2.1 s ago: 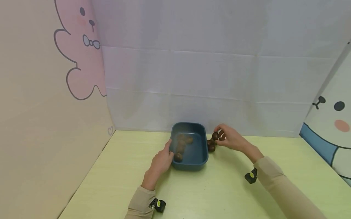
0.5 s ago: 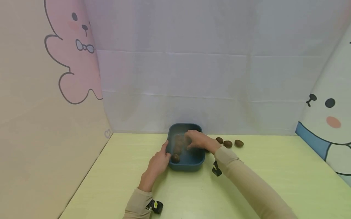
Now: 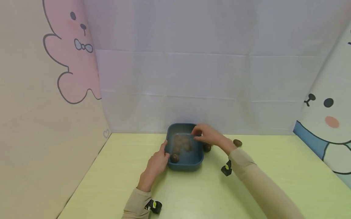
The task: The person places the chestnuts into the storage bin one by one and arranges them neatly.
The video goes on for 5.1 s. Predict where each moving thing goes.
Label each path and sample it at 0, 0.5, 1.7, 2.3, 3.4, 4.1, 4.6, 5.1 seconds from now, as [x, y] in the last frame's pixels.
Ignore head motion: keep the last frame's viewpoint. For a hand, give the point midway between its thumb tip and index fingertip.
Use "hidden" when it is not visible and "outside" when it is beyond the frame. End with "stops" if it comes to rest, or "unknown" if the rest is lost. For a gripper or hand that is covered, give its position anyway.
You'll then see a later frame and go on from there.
brown chestnut: [237, 143] hidden [236, 143] [234, 140] [210, 137] [191, 142] [184, 147] [185, 149]
right hand: [192, 137] [208, 136] [234, 140] [232, 141] [207, 137] [186, 146] [182, 151] [184, 149]

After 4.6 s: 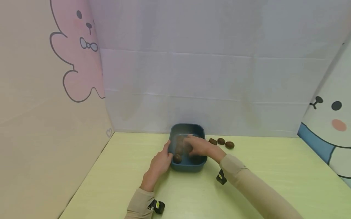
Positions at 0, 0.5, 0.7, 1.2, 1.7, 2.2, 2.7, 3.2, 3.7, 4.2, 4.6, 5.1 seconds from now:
brown chestnut: [230, 145] [230, 145] [230, 145] [230, 145] [230, 145] [230, 145] [231, 145] [229, 145] [221, 143] [207, 146] [196, 152] [191, 155]
right hand: [186, 152] [187, 150] [193, 146] [209, 141] [221, 140] [229, 142] [229, 146] [227, 146] [219, 145] [205, 148] [195, 154] [187, 160]

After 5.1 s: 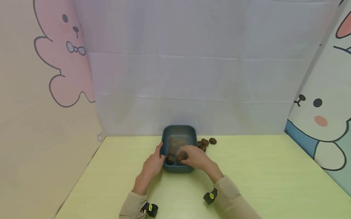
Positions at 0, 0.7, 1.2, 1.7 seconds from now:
right hand: [179, 160] [192, 144] [202, 144] [203, 147]

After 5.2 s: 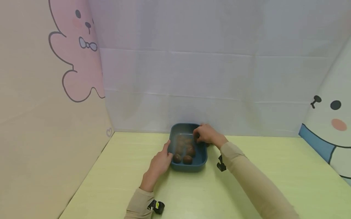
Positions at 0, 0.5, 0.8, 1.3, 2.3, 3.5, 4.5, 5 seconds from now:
brown chestnut: hidden [220, 142] [220, 142] [220, 142] [221, 140] [208, 134] [198, 146] [198, 147]
right hand: [194, 140] [201, 133] [208, 134] [216, 137] [220, 141] [207, 135] [197, 142] [205, 136]

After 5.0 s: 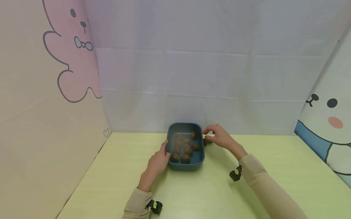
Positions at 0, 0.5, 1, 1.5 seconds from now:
right hand: [203, 136] [208, 136] [210, 139] [209, 140]

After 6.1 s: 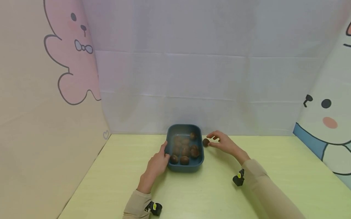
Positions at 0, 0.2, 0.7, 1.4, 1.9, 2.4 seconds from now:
right hand: [207, 140] [207, 141] [205, 143] [202, 145] [206, 140] [202, 144]

